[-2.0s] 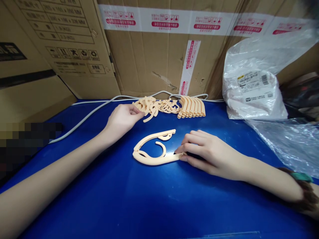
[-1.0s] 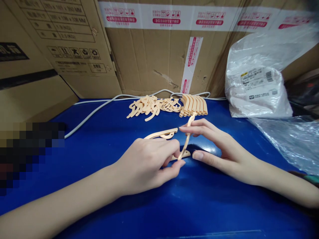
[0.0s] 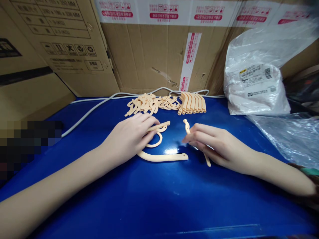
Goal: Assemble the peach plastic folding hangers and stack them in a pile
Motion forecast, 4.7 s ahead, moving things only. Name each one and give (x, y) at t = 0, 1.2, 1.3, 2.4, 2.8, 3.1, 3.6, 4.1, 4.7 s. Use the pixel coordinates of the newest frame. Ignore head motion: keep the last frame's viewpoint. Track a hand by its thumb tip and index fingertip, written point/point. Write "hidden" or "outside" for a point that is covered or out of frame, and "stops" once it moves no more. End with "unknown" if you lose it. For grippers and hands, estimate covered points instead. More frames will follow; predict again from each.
peach folding hanger: (154, 146) (161, 149) (163, 149) (165, 145) (167, 145) (168, 145) (169, 147) (171, 148) (171, 149)
small peach hanger end piece: (192, 138) (197, 135) (197, 135) (196, 143) (196, 144) (196, 146) (198, 147) (196, 149) (199, 150)
left hand: (157, 130)/(158, 129) (175, 157)/(169, 158) (176, 154)/(170, 155) (175, 150)/(173, 152) (177, 151)/(175, 153) (177, 151)/(175, 153) (177, 152)/(175, 156) (177, 153)/(175, 155) (179, 155)/(175, 157)
right hand: (195, 145)/(184, 145) (192, 138)/(191, 137) (191, 138)/(191, 138) (189, 148)/(180, 149) (193, 147)/(182, 142) (193, 149)/(184, 139) (191, 149)/(199, 152) (191, 151)/(198, 153) (188, 152)/(203, 156)

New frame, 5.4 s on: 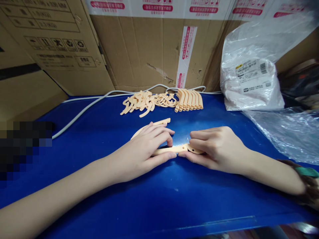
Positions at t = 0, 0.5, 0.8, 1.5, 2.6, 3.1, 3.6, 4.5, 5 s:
peach folding hanger: (163, 149) (161, 151) (155, 147) (156, 147) (157, 152) (157, 154) (160, 148) (161, 144) (161, 141)
small peach hanger end piece: (195, 150) (200, 158) (200, 157) (179, 139) (172, 151) (163, 159) (169, 154) (170, 147) (167, 147)
left hand: (175, 155)/(171, 152) (169, 143)/(169, 139) (157, 136)/(162, 122) (162, 139)/(162, 123) (162, 136)/(162, 125) (162, 137)/(163, 128) (164, 142)/(166, 131) (167, 143)/(169, 128) (153, 132)/(164, 126)
right hand: (184, 153)/(200, 156) (186, 162)/(203, 162) (188, 164)/(206, 163) (190, 151)/(177, 147) (184, 173)/(181, 164) (183, 179)/(172, 173) (187, 160)/(172, 157) (185, 148)/(173, 147) (186, 145)/(176, 140)

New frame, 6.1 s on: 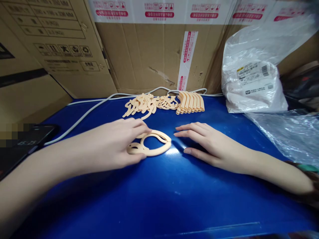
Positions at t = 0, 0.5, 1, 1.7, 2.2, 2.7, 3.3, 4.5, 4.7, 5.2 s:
peach folding hanger: (155, 130) (145, 121) (146, 121) (137, 121) stops
peach hanger hook: hidden hidden hidden hidden hidden (160, 98) (161, 97) (193, 103) (195, 104) (198, 107)
right hand: (185, 152)/(175, 138) (188, 153)/(177, 143) (188, 153)/(177, 143) (194, 113)/(190, 109) (175, 107)/(174, 105) (159, 98)/(158, 95) (163, 94)/(165, 99) (203, 107)/(205, 114) (208, 109)/(209, 116) (210, 114)/(211, 119)

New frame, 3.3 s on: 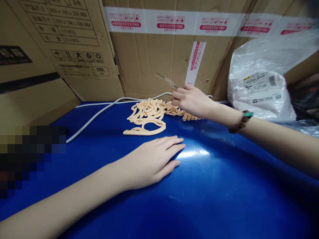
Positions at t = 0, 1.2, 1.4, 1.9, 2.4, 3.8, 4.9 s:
peach hanger hook: (173, 105) (210, 114) (212, 114) (215, 118) (239, 116) (254, 102) (217, 123)
peach curved hanger arm: hidden hidden hidden hidden hidden (220, 116) (199, 160)
peach curved hanger arm: hidden hidden hidden hidden hidden (226, 118) (201, 166)
right hand: (175, 102)/(176, 106) (222, 119)/(223, 125) (227, 121)/(227, 128) (229, 126)/(229, 131) (234, 117)/(231, 125) (258, 106)/(257, 104) (216, 128)/(214, 119)

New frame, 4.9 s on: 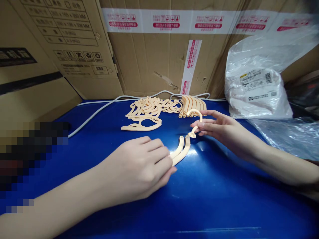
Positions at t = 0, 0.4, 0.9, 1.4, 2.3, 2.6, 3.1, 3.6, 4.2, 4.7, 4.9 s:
peach hanger hook: (200, 118) (189, 116) (191, 117) (191, 115) (193, 117) (193, 117) (192, 118) (189, 118) stops
peach curved hanger arm: (178, 150) (179, 146) (172, 148) (168, 143) (164, 138) (163, 139) (170, 138) (172, 140) stops
peach curved hanger arm: (181, 155) (175, 161) stops
left hand: (176, 166)/(171, 163) (180, 150)/(183, 146) (176, 152)/(172, 152) (168, 147)/(173, 143) (168, 138)/(164, 142) (170, 140)/(171, 137) (172, 143)/(177, 142) (173, 146)/(183, 137) (173, 146)/(179, 134) stops
right hand: (198, 123)/(199, 115) (186, 122)/(184, 115) (185, 125)/(183, 123) (187, 122)/(184, 121) (185, 124)/(187, 123) (184, 125)/(187, 120) (186, 126)/(188, 120) (187, 128)/(184, 119) (185, 129)/(184, 121) (186, 129)/(184, 117) (184, 129)/(183, 115)

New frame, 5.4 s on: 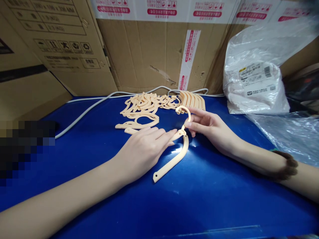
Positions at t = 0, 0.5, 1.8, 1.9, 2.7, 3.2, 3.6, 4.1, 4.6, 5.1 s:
peach hanger hook: (188, 114) (188, 115) (186, 118) (186, 118) (179, 112) (165, 109) (166, 109) (170, 116) (172, 120) (173, 119)
peach curved hanger arm: (171, 137) (171, 139) (171, 141) (171, 141) (158, 137) (147, 147) (146, 147) (149, 152) (148, 154) (147, 155)
peach curved hanger arm: (174, 160) (174, 160) (174, 160) (174, 160) (174, 160) (190, 167) (190, 143) (189, 143) (187, 143) (188, 147)
left hand: (173, 144)/(177, 134) (173, 144)/(175, 137) (171, 145)/(174, 139) (172, 145)/(174, 139) (166, 139)/(171, 131) (169, 129)/(165, 131) (166, 130)/(166, 127) (171, 132)/(172, 137) (171, 136)/(174, 138) (172, 140)/(172, 141)
right hand: (184, 125)/(179, 110) (184, 124)/(179, 108) (183, 126)/(178, 113) (183, 126)/(177, 113) (182, 133)/(177, 119) (179, 153)/(186, 152) (188, 145)/(181, 141) (183, 147)/(181, 143) (183, 146)/(184, 147) (182, 151)/(174, 147)

